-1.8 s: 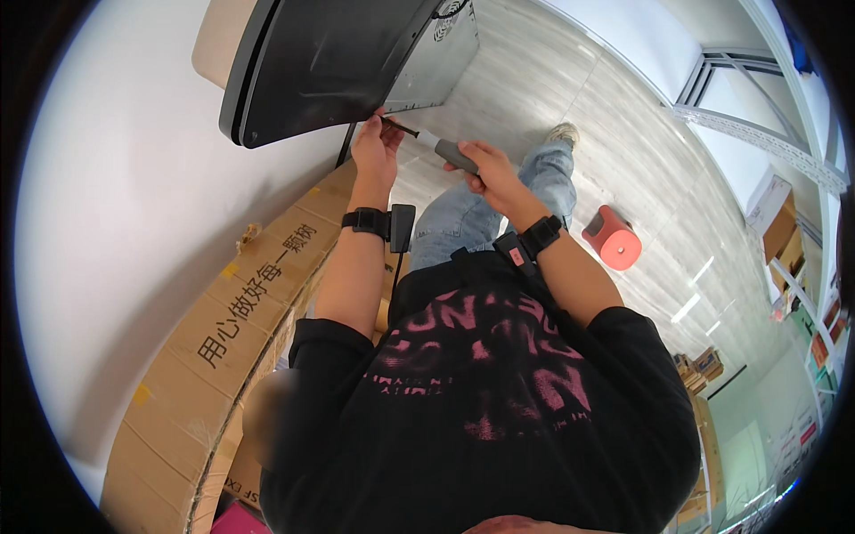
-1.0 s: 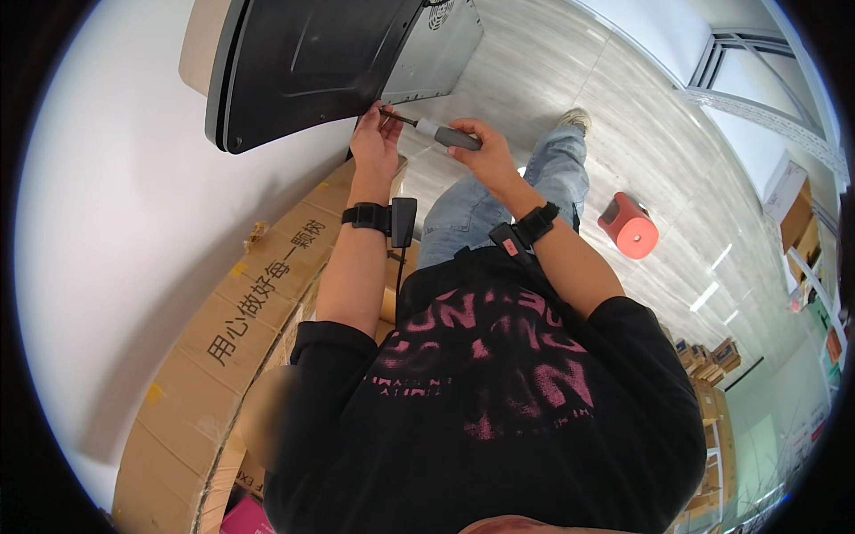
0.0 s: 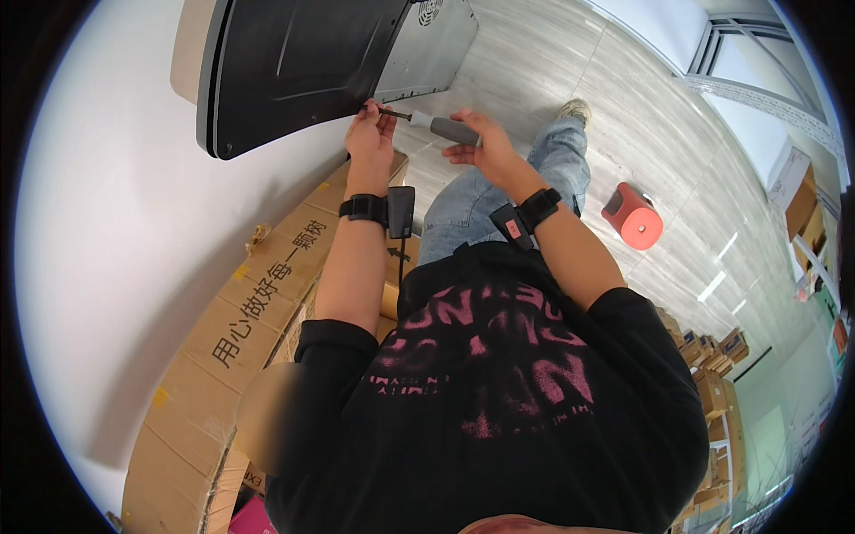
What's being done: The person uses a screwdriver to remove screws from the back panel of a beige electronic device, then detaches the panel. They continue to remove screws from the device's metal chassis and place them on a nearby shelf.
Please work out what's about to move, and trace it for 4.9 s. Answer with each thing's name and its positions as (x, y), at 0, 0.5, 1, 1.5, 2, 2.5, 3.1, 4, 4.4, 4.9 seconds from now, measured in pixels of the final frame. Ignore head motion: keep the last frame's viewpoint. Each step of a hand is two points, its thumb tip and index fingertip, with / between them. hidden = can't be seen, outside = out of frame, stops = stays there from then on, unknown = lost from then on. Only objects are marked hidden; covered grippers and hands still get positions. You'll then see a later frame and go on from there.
gray-handled screwdriver: (427, 123) (425, 125) (426, 129) (427, 129) (427, 127) (422, 126) (421, 124) (426, 124) (441, 124) (593, 77)
small metal screw: hidden hidden hidden hidden hidden hidden hidden (364, 106) (374, 104) (511, 0)
left hand: (371, 104)/(372, 102) (373, 105)/(371, 102) (374, 108)/(372, 102) (373, 107)/(373, 104) (372, 106)/(372, 105) (371, 108)/(370, 103) (370, 108)/(369, 102) (371, 112)/(370, 102) (373, 109)/(380, 99) (493, 1)/(505, 3)
right hand: (453, 130)/(453, 115) (446, 139)/(451, 117) (455, 132)/(450, 128) (456, 130)/(451, 128) (448, 140)/(448, 125) (449, 132)/(448, 129) (444, 134)/(445, 126) (446, 142)/(448, 122) (467, 140)/(466, 121) (625, 107)/(622, 93)

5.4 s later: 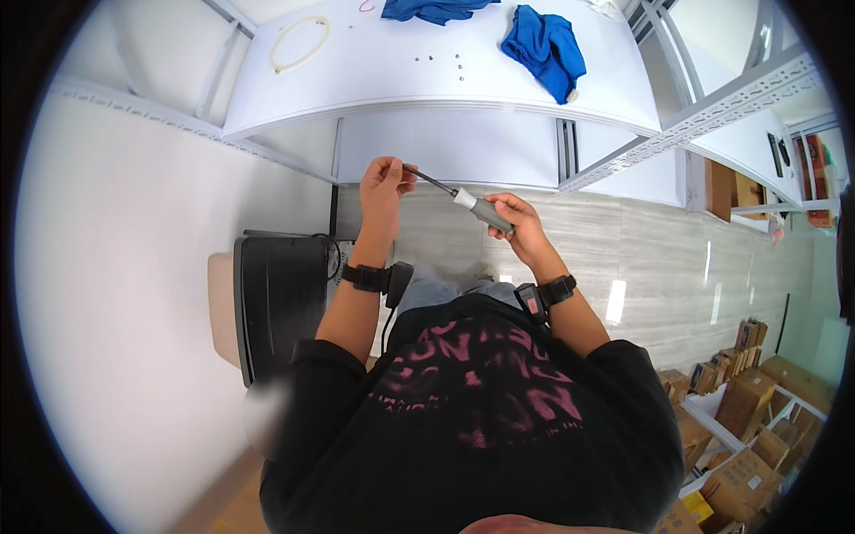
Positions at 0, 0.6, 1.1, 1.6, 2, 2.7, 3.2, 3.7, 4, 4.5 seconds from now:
gray-handled screwdriver: (464, 198) (488, 149) (483, 155) (394, 288) (368, 350) (342, 363) stops
small metal screw: (401, 164) (421, 84) stops
left hand: (396, 161)/(401, 163) (423, 91)/(421, 89) (397, 114)/(393, 107) (347, 303)/(352, 291) (326, 353)/(330, 345) (303, 357)/(306, 349) stops
right hand: (498, 201)/(487, 202) (516, 162)/(507, 161) (515, 163)/(504, 166) (417, 270)/(414, 279) (388, 342)/(384, 341) (363, 356)/(358, 358) (360, 357)/(355, 359) (358, 372)/(349, 359) (359, 356)/(352, 355) (356, 371)/(353, 360)

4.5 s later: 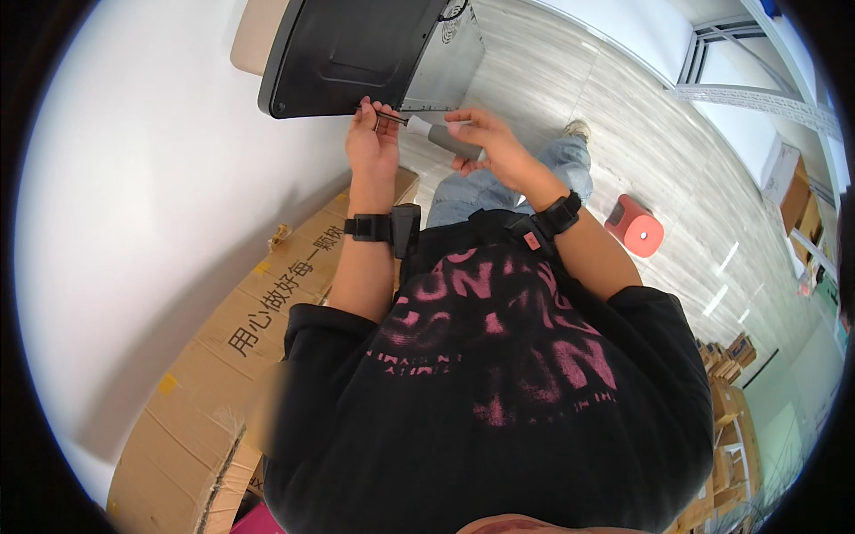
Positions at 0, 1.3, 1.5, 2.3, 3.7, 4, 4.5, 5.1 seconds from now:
gray-handled screwdriver: (423, 128) (420, 130) (419, 129) (422, 129) (607, 54) outside outside outside
small metal screw: hidden hidden (363, 107) (364, 108) outside outside hidden hidden
left hand: (362, 105)/(367, 100) (360, 112)/(367, 101) (359, 111)/(367, 101) (362, 114)/(369, 103) outside outside unknown
right hand: (452, 137)/(447, 123) (442, 149)/(438, 127) (438, 149)/(438, 125) (443, 156)/(441, 129) (625, 87)/(624, 65) (688, 26)/(684, 13) (726, 3)/outside outside

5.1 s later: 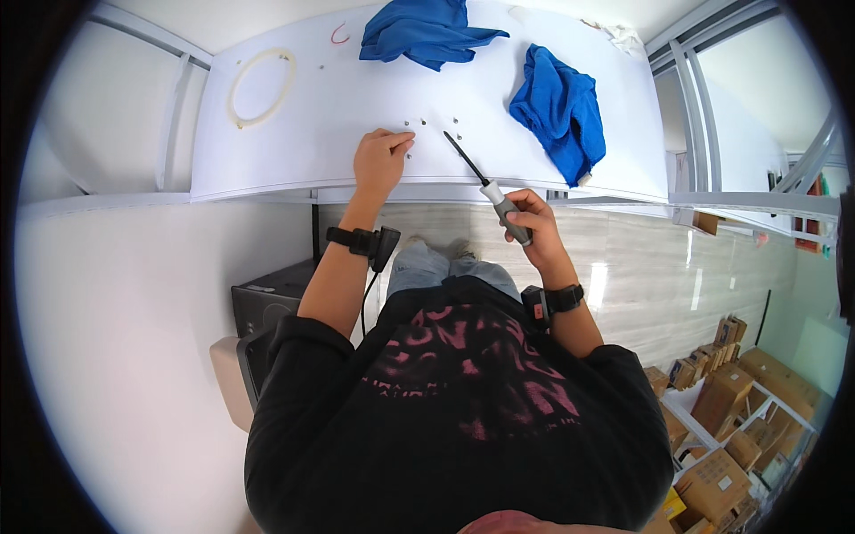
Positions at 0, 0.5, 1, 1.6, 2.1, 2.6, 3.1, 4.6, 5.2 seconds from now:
gray-handled screwdriver: (492, 192) (382, 203) (271, 293) (249, 363) (240, 328) (237, 310) (220, 280) (384, 21) (385, 16)
black back panel: (261, 360) (261, 360) (270, 338) (273, 342) (279, 344) (276, 343) (272, 335) (292, 64) (281, 70)
left hand: (409, 141)/(412, 137) (312, 232)/(295, 217) (267, 415)/(259, 417) (266, 405)/(263, 410) (270, 405)/(269, 409) (271, 403)/(269, 406) (267, 401)/(259, 401) (246, 126)/(246, 128) (252, 122)/(239, 134)
right hand: (511, 215)/(508, 201) (408, 226)/(391, 205) (285, 310)/(280, 303) (263, 370)/(248, 358) (251, 336)/(241, 323) (250, 320)/(242, 304) (238, 299)/(245, 283) (381, 39)/(381, 26) (381, 37)/(395, 37)

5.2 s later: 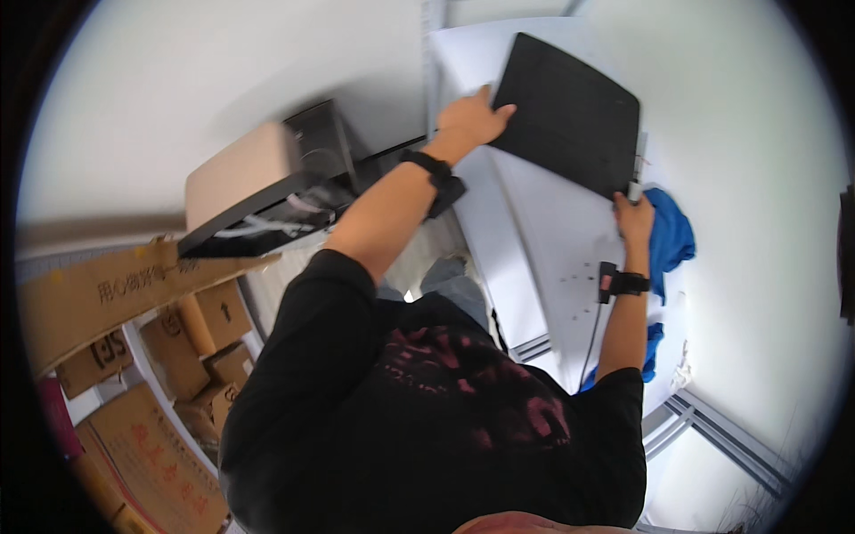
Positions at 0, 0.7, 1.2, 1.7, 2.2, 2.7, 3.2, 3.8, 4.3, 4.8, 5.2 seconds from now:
gray-handled screwdriver: (636, 188) (428, 247) (400, 251) (385, 256) (385, 253) (385, 250) (385, 250) (382, 256) (381, 252) stops
black back panel: (566, 117) (544, 156) hidden hidden hidden hidden hidden hidden hidden hidden hidden
left hand: (511, 109)/(484, 90) (389, 248)/(395, 245) (384, 218)/(396, 216) (369, 215)/(379, 211) (370, 214)/(379, 209) (367, 212)/(376, 208) (367, 211)/(377, 208) (373, 215)/(380, 210) stops
right hand: (617, 193)/(620, 204) (422, 275)/(431, 251) (404, 274)/(409, 256) (391, 275)/(395, 259) (394, 272)/(395, 256) (394, 270)/(395, 253) (397, 270)/(394, 254) (388, 276)/(395, 266) (388, 272)/(389, 267) (386, 271)/(388, 252) (385, 268)/(381, 250)

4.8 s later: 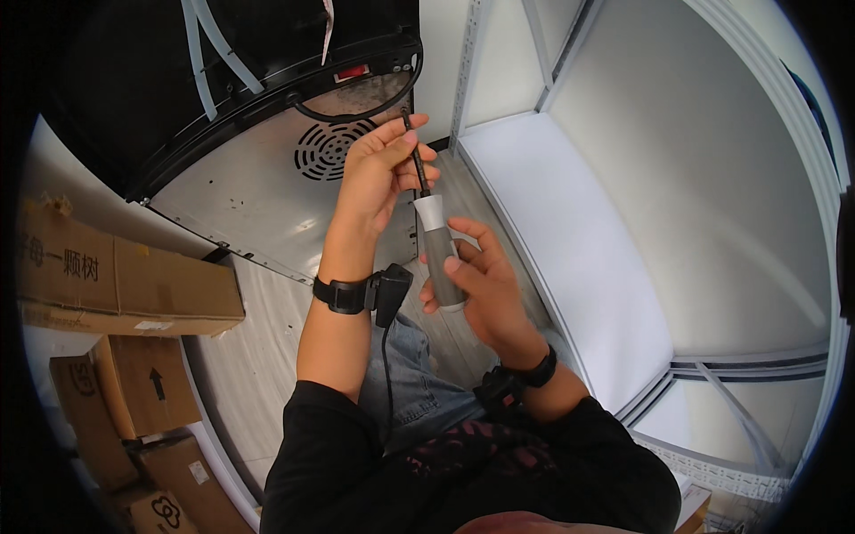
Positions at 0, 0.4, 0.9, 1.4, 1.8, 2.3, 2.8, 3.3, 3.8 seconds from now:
left hand: (416, 131)/(425, 120) (416, 134)/(425, 125) (418, 136)/(423, 126) (413, 137)/(418, 126) (416, 134)/(422, 126) (407, 135)/(421, 123) (413, 126)/(421, 125) (412, 130)/(420, 125) (394, 113)/(419, 121)
right hand: (449, 263)/(447, 222) (446, 255)/(428, 224) (451, 256)/(429, 230) (447, 257)/(428, 231) (425, 269)/(427, 239) (429, 270)/(428, 239) (444, 268)/(442, 231) (444, 263)/(436, 229) (432, 263)/(441, 227)

